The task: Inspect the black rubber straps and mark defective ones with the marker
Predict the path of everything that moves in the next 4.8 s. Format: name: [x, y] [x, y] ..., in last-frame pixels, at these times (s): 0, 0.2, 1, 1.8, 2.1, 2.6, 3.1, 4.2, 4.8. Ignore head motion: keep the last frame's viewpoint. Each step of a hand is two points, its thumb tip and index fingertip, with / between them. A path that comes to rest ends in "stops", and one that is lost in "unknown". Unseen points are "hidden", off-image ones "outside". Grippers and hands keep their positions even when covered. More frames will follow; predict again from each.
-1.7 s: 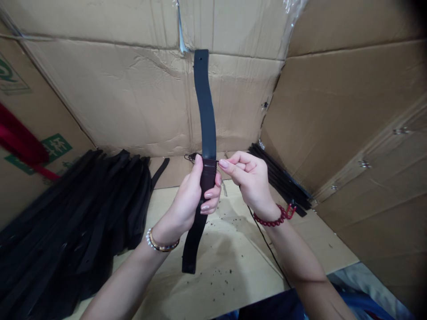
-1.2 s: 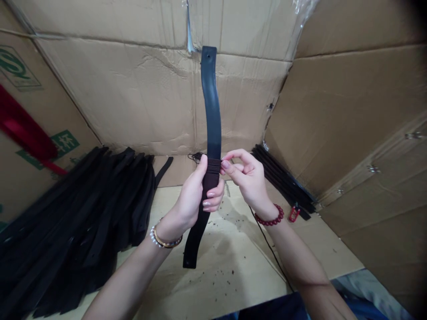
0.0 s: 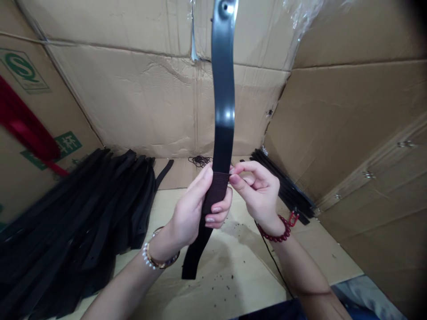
curved black strap with end holes: [220, 174] [220, 174] [226, 173] [226, 175] [229, 175] [223, 177] [224, 174] [228, 169] [221, 172]
thin dark cord: [260, 231] [254, 222] [254, 213] [254, 217] stops
left hand: [213, 166]/[232, 174] [208, 160]/[234, 190] [227, 169]/[226, 184] [226, 171]/[236, 190] [236, 177]/[237, 185] [222, 166]/[231, 186] [227, 169]/[230, 184] [235, 174]/[227, 177] [234, 174]/[229, 180]
right hand: [228, 177]/[230, 176] [230, 174]/[225, 167] [236, 168]/[232, 168] [237, 167]/[232, 174] [235, 172]/[221, 172] [233, 169]/[219, 167] [233, 166]/[233, 174] [229, 166]/[236, 170] [226, 167]/[232, 171]

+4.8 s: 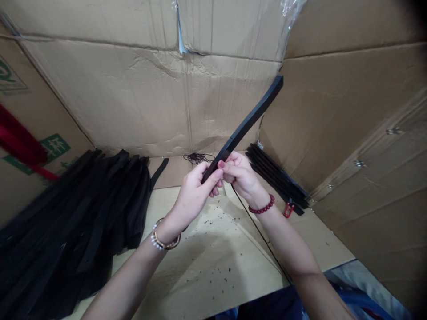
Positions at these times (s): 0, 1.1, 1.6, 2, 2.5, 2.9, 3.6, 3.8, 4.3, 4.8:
curved black strap with end holes: [213, 168] [218, 171] [220, 172] [215, 171] [213, 168] [218, 169] [215, 168] [217, 172] [215, 170] [219, 174]
left hand: [226, 169]/[222, 176] [222, 167]/[220, 176] [219, 163]/[225, 180] [215, 162]/[222, 178] [220, 167]/[222, 182] [227, 174]/[225, 181] [224, 169]/[223, 180] [217, 166]/[226, 187] [220, 168]/[222, 185] [219, 166]/[225, 193]
right hand: [217, 162]/[225, 166] [222, 165]/[223, 167] [226, 167]/[214, 162] [224, 163]/[220, 169] [219, 163]/[219, 167] [222, 163]/[227, 166] [220, 162]/[226, 166] [225, 166]/[212, 166] [223, 165]/[223, 169] [223, 164]/[217, 167]

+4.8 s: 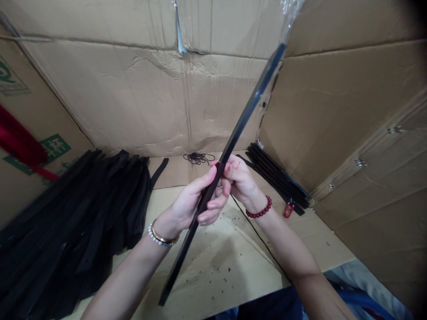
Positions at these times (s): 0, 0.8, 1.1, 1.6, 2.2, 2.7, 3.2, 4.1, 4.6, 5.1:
curved black strap with end holes: [218, 174] [214, 166] [214, 173] [215, 167] [213, 167] [217, 169] [219, 174] [215, 171] [209, 168] [218, 170]
left hand: [218, 166]/[224, 193] [219, 165]/[219, 179] [209, 160]/[223, 187] [222, 168]/[225, 182] [215, 162]/[218, 176] [221, 164]/[222, 176] [221, 169]/[225, 185] [221, 168]/[222, 179] [221, 168]/[218, 174] [224, 170]/[218, 174]
right hand: [222, 164]/[215, 167] [220, 160]/[224, 166] [224, 165]/[210, 166] [222, 161]/[225, 167] [221, 160]/[221, 164] [221, 160]/[229, 166] [224, 167]/[216, 165] [221, 163]/[218, 165] [219, 159]/[225, 165] [222, 158]/[231, 163]

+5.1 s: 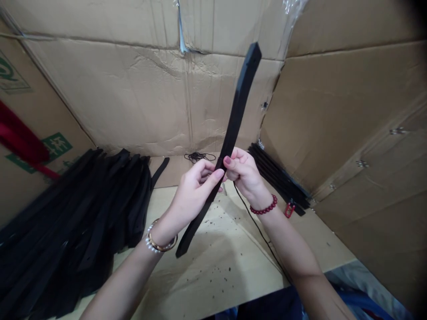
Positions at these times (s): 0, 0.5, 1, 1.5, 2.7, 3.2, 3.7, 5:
curved black strap with end holes: [220, 170] [219, 166] [218, 173] [219, 175] [214, 169] [212, 169] [217, 173] [206, 174]
left hand: [226, 169]/[220, 173] [223, 167]/[223, 175] [225, 168]/[228, 180] [225, 169]/[229, 185] [219, 163]/[219, 175] [219, 161]/[217, 173] [218, 161]/[224, 179] [203, 155]/[213, 188]
right hand: [224, 157]/[232, 163] [223, 161]/[224, 164] [229, 167]/[217, 164] [227, 168]/[213, 167] [220, 161]/[224, 165] [219, 159]/[226, 166] [220, 165]/[214, 163] [214, 164]/[212, 169]

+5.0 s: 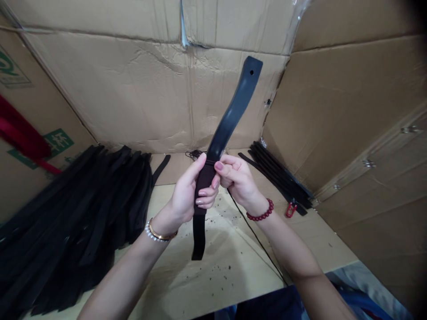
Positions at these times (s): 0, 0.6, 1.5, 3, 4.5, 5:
curved black strap with end holes: [207, 172] [204, 171] [211, 178] [220, 171] [217, 170] [215, 176]
thin dark cord: [242, 213] [246, 212] [242, 212] [255, 211] stops
left hand: [204, 152]/[214, 187] [197, 151]/[213, 182] [197, 150]/[221, 198] [230, 175]/[229, 171] [227, 170]/[220, 171] [216, 164]/[227, 181]
right hand: [215, 162]/[213, 167] [215, 160]/[219, 172] [221, 168]/[209, 167] [231, 166]/[219, 162] [224, 158]/[228, 164] [228, 168]/[215, 160]

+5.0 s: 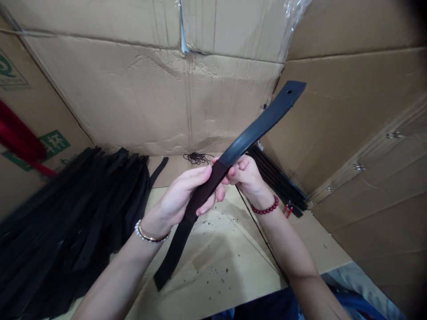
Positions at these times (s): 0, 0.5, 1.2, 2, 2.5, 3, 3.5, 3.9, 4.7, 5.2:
curved black strap with end holes: [213, 179] [217, 170] [219, 171] [217, 173] [213, 171] [217, 179] [212, 180] [212, 169] [212, 167] [215, 185]
left hand: [214, 167]/[225, 183] [222, 169]/[222, 173] [225, 169]/[225, 177] [222, 167]/[223, 177] [225, 169]/[222, 174] [218, 165]/[225, 181] [229, 180]/[228, 183] [227, 169]/[222, 175] [220, 164]/[221, 177] [218, 166]/[226, 188]
right hand: [226, 171]/[213, 163] [224, 164]/[225, 167] [226, 160]/[229, 166] [225, 160]/[232, 165] [223, 161]/[229, 167] [229, 172]/[220, 167] [221, 170]/[222, 170] [219, 161]/[227, 167] [221, 155]/[230, 162] [227, 165]/[225, 166]

